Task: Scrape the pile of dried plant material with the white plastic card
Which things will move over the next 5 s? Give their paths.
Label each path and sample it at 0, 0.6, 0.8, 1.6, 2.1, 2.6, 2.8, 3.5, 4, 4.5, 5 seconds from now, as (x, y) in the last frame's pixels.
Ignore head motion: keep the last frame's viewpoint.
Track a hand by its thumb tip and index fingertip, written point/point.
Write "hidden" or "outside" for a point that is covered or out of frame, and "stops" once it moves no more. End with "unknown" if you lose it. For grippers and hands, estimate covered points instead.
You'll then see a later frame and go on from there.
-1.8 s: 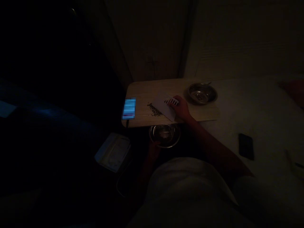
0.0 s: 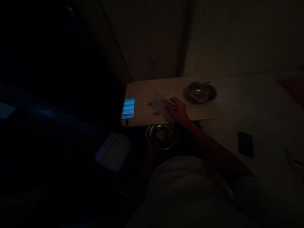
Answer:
white plastic card: (163, 107) (162, 110) (162, 110) (166, 114) (161, 120) (167, 116) (168, 116) (168, 116) (168, 114) (168, 114) (161, 112)
left hand: (159, 143)/(154, 135) (157, 142)/(151, 136) (157, 142)/(151, 135) (154, 143)/(150, 137) (152, 143)/(148, 138) (153, 143)/(149, 139) (153, 143)/(149, 138) stops
right hand: (167, 106)/(167, 104) (166, 110)/(165, 107) (166, 111)/(165, 108) (170, 114)/(170, 112) (167, 120)/(165, 118) (172, 115)/(173, 113) (172, 115)/(172, 112) (171, 113)/(173, 112) (172, 112)/(173, 110) (172, 111)/(172, 109) (166, 112)/(165, 109)

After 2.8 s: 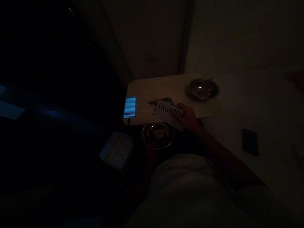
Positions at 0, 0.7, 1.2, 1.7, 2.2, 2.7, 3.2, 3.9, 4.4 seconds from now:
white plastic card: (169, 115) (168, 114) (169, 113) (169, 112) (162, 110) (159, 115) (156, 119) (155, 110) (155, 122)
right hand: (173, 113)/(173, 111) (172, 112)/(174, 110) (173, 110)/(173, 108) (173, 110)/(173, 107) (167, 110)/(166, 108) (165, 116)/(163, 114) (164, 120)/(162, 119) (160, 112)/(159, 110) (159, 122)/(156, 121)

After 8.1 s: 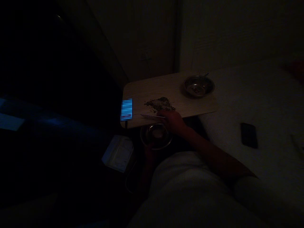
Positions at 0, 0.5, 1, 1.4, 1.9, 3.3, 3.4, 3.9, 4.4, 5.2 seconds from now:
white plastic card: (153, 118) (164, 113) (162, 111) (166, 109) (163, 110) (159, 112) (159, 112) (155, 112) (156, 113) (159, 114)
right hand: (160, 119)/(157, 117) (169, 115)/(168, 112) (168, 115)/(166, 112) (172, 110)/(170, 108) (169, 112)/(167, 109) (165, 115)/(163, 112) (164, 114)/(162, 112) (161, 114)/(159, 111) (162, 115)/(160, 112) (165, 117)/(162, 114)

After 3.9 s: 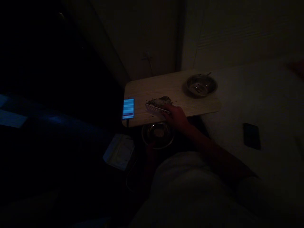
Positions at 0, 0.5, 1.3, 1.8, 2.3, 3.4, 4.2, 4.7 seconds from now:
white plastic card: (157, 111) (158, 112) (161, 114) (158, 111) (154, 114) (169, 110) (167, 112) (161, 117)
right hand: (163, 113)/(161, 110) (164, 115)/(162, 112) (167, 116)/(164, 114) (164, 114)/(163, 111) (161, 115)/(159, 113) (175, 112)/(174, 109) (172, 115)/(170, 112) (169, 118)/(166, 117)

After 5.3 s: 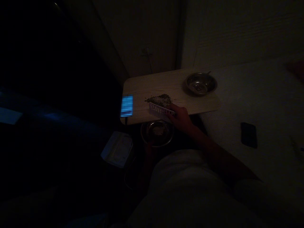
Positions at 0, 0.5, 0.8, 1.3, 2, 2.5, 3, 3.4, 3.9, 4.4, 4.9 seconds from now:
white plastic card: (161, 111) (166, 103) (164, 104) (162, 106) (164, 106) (162, 108) (158, 109) (156, 112) stops
right hand: (167, 114)/(165, 112) (171, 105)/(169, 103) (169, 106)/(167, 103) (168, 108)/(166, 106) (169, 108)/(167, 105) (168, 111)/(166, 108) (165, 112)/(163, 110) (162, 114)/(160, 111) stops

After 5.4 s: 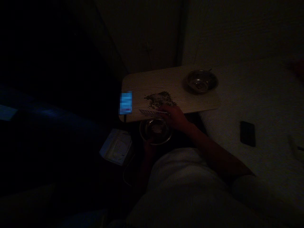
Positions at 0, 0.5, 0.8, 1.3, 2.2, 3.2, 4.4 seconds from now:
white plastic card: (152, 114) (169, 103) (169, 105) (168, 106) (170, 110) (171, 113) (172, 114)
right hand: (160, 114)/(158, 114) (174, 105)/(174, 103) (174, 107)/(174, 105) (173, 108)/(173, 106) (176, 112)/(175, 110) (179, 114)/(177, 112) (179, 115)/(178, 113)

